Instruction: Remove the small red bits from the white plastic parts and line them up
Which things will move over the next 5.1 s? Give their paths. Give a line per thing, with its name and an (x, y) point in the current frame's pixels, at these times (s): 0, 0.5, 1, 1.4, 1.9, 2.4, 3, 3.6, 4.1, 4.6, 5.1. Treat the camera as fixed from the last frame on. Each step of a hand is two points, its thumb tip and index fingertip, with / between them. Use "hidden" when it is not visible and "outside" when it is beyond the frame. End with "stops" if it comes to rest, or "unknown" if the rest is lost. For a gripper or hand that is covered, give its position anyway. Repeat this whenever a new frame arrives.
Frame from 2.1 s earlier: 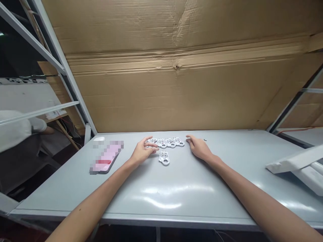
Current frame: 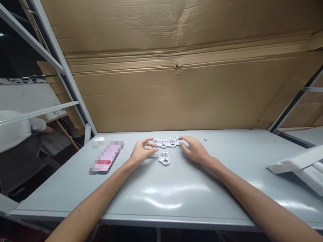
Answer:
white plastic part with ring: (165, 158) (164, 158) (149, 144) (136, 142) hidden hidden (137, 143) stops
white plastic part with ring: (147, 142) (147, 142) (147, 142) (147, 142) (147, 142) (146, 144) (163, 157) stops
left hand: (160, 150)/(154, 140) (164, 158)/(162, 144) (151, 149)/(152, 139) (137, 146)/(136, 138) (145, 148)/(148, 140) (149, 148)/(148, 142) (166, 165)/(164, 149) (168, 166)/(167, 154) stops
right hand: (181, 143)/(177, 140) (171, 158)/(166, 157) (174, 152)/(172, 155) (172, 158)/(170, 159) (172, 156)/(172, 159) (186, 151)/(189, 155) (185, 147)/(183, 150) (167, 158)/(166, 161) (167, 156)/(166, 161) (175, 139)/(174, 141) (177, 151)/(173, 143)

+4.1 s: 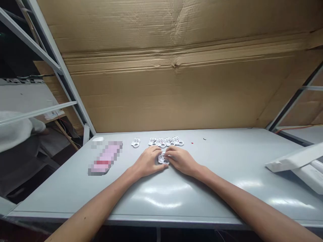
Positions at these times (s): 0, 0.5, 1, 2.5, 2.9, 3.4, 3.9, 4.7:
white plastic part with ring: (163, 159) (163, 159) (163, 159) (155, 157) (144, 148) (144, 144) stops
white plastic part with ring: (152, 141) (152, 141) (152, 141) (152, 141) (152, 141) (152, 141) (152, 141) (156, 151)
left hand: (168, 166)/(166, 156) (167, 166)/(165, 154) (167, 166)/(165, 155) (159, 163)/(157, 152) (147, 153)/(146, 145) (145, 148)/(145, 141) (148, 147)/(145, 139) (157, 157)/(159, 149)
right hand: (166, 156)/(165, 161) (174, 139)/(173, 141) (176, 151)/(172, 143) (186, 139)/(183, 140) (169, 160)/(167, 161) (169, 161)/(168, 161) unknown

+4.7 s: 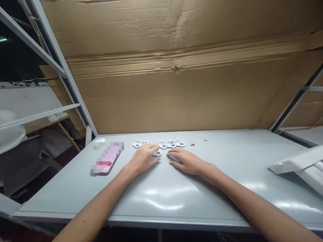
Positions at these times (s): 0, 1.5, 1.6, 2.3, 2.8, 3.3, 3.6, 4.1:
white plastic part with ring: (157, 153) (166, 159) (167, 160) (166, 160) (166, 161) (167, 162) (164, 162) (153, 150)
small red bit: hidden hidden (171, 145) (175, 144) (188, 133) hidden hidden hidden
left hand: (159, 158)/(161, 150) (167, 164)/(167, 159) (166, 164)/(167, 158) (165, 165)/(165, 155) (166, 167)/(169, 160) (168, 172)/(172, 166) (166, 166)/(168, 165) (153, 153)/(156, 155)
right hand: (171, 162)/(166, 160) (171, 152)/(169, 155) (172, 146)/(171, 147) (179, 141)/(175, 143) (190, 135)/(187, 136) (193, 146)/(189, 143) (188, 145)/(184, 142) (171, 162)/(168, 163)

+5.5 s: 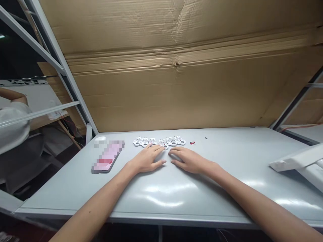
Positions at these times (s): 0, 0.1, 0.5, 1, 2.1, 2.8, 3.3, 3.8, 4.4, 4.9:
white plastic part with ring: (163, 144) (164, 146) (169, 156) (168, 158) (168, 159) (169, 159) (168, 159) (168, 159) (165, 152) (164, 147)
small red bit: hidden hidden hidden hidden (178, 141) (178, 142) (174, 142) (192, 129) hidden hidden
left hand: (166, 162)/(168, 151) (166, 163)/(168, 153) (167, 161)/(169, 162) (167, 163)/(167, 156) (167, 164)/(167, 157) (167, 165)/(166, 157) (167, 165)/(166, 157) (166, 165)/(169, 156) (169, 171)/(169, 155) (168, 169)/(168, 153)
right hand: (172, 160)/(169, 160) (173, 157)/(170, 158) (174, 154)/(170, 155) (172, 156)/(171, 161) (179, 141)/(179, 138) (177, 141)/(177, 141) (176, 142)/(174, 141) (191, 131)/(190, 131) (191, 140)/(187, 139) (174, 157)/(171, 161)

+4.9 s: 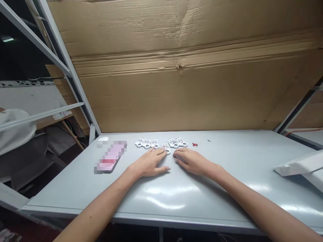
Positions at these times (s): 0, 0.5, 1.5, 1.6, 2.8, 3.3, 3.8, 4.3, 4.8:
white plastic part with ring: (173, 143) (173, 143) (173, 149) (173, 150) (170, 159) stops
small red bit: hidden hidden hidden hidden hidden hidden (183, 143) (180, 145) (193, 139)
left hand: (170, 170)/(170, 155) (167, 160)/(166, 149) (168, 163)/(168, 163) (168, 163)/(168, 163) (168, 165)/(168, 157) (167, 164)/(169, 156) (168, 164)/(167, 158) stops
right hand: (176, 159)/(173, 162) (174, 162)/(171, 162) (174, 154)/(169, 152) (174, 154)/(169, 149) (173, 157)/(170, 161) (175, 152)/(170, 154) (182, 145)/(180, 141) (180, 144)/(178, 142) (196, 141)/(193, 141)

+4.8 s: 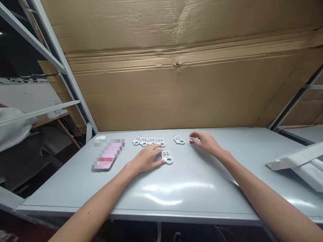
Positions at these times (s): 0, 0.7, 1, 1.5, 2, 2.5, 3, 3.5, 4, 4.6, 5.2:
white plastic part with ring: (167, 157) (167, 155) (167, 153) (169, 145) (168, 143) stops
white plastic part with ring: (179, 140) (179, 140) (179, 140) (179, 140) (179, 140) (179, 140) (178, 140) (178, 142) (170, 152) (170, 156) (169, 156)
left hand: (165, 162)/(164, 156) (168, 169)/(170, 160) (165, 158)/(165, 145) (164, 155)/(163, 145) (164, 154)/(163, 145) (163, 155)/(163, 146) (163, 155)/(163, 146) (162, 154)/(163, 148) (163, 154)/(162, 147) (167, 162)/(168, 152) (166, 161)/(167, 153)
right hand: (192, 138)/(189, 139) (176, 150)/(171, 150) (172, 156)/(167, 153) (172, 155)/(166, 152) (168, 158)/(167, 152) (167, 159)/(165, 147) (178, 151)/(175, 147) (180, 146)/(174, 143) (168, 159)/(164, 149) (171, 155)/(168, 158) (177, 139)/(175, 136)

